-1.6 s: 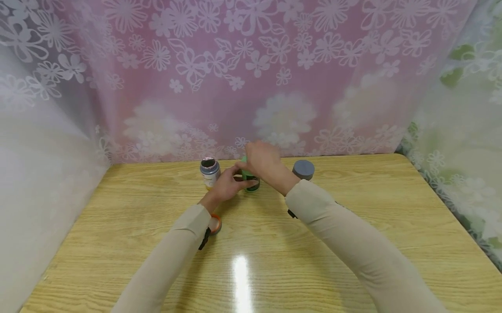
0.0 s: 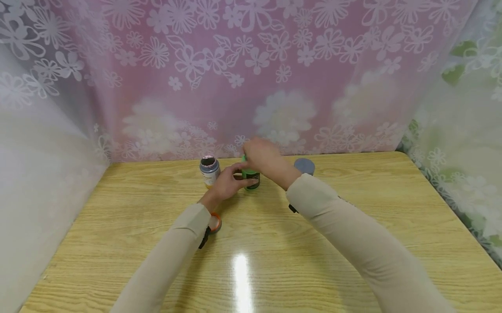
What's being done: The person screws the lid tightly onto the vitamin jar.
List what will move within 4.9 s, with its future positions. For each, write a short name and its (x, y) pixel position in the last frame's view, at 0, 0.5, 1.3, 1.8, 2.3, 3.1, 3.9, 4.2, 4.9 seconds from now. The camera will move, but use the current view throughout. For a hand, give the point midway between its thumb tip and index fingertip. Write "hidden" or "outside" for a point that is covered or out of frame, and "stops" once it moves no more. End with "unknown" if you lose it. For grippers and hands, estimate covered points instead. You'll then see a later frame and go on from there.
right hand: (249, 166) (245, 153) (248, 165) (248, 165) (247, 158) (246, 166) (242, 156) (249, 168) (249, 168)

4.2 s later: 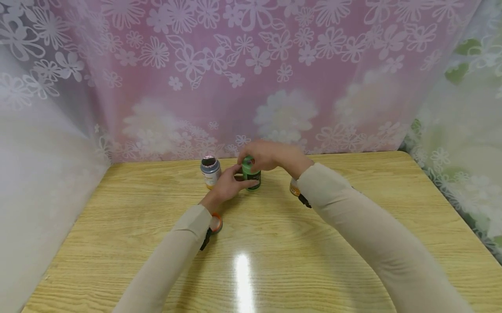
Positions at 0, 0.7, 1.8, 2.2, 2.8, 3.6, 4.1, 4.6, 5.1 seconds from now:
left hand: (261, 174) (260, 175) (261, 174) (260, 175) (260, 175) (258, 178) (259, 175) (257, 176) (247, 191)

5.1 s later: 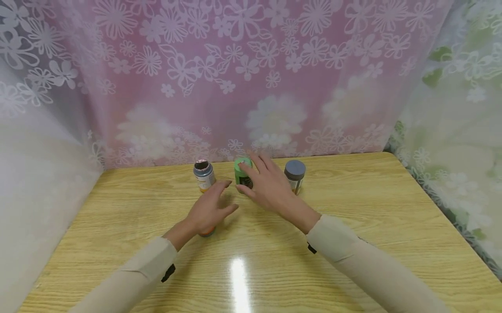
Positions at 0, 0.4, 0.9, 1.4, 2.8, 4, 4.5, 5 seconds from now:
left hand: (240, 193) (216, 208) (190, 214) (182, 210) (201, 180) (214, 180) stops
right hand: (244, 175) (251, 200) (245, 215) unknown

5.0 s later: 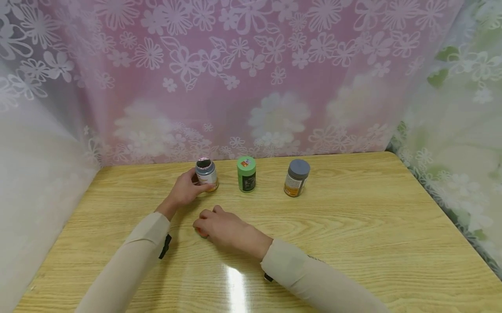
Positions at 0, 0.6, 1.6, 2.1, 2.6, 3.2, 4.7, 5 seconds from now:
grey vitamin jar lid with orange inside: (202, 231) (206, 229) (205, 187) (208, 179) (210, 168) (204, 159) (203, 161) (201, 163)
right hand: (210, 230) (210, 230) (204, 187) (204, 182) (213, 167) (205, 161) (200, 159) (200, 168)

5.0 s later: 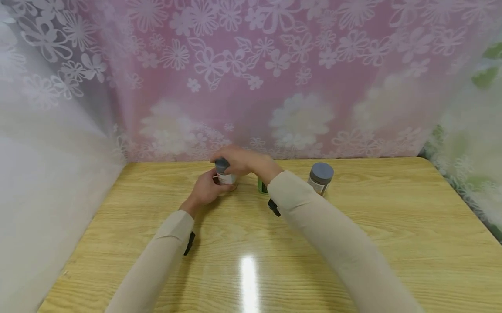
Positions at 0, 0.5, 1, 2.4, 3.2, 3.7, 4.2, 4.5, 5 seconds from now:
right hand: (221, 168) (223, 168) (225, 168) (223, 167) (218, 157) (220, 168) (223, 167) (219, 161) (221, 169)

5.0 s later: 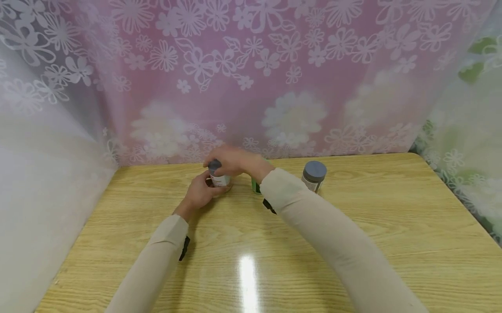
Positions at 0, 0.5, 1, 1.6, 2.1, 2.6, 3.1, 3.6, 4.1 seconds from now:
right hand: (214, 170) (215, 169) (211, 159) (215, 171) stops

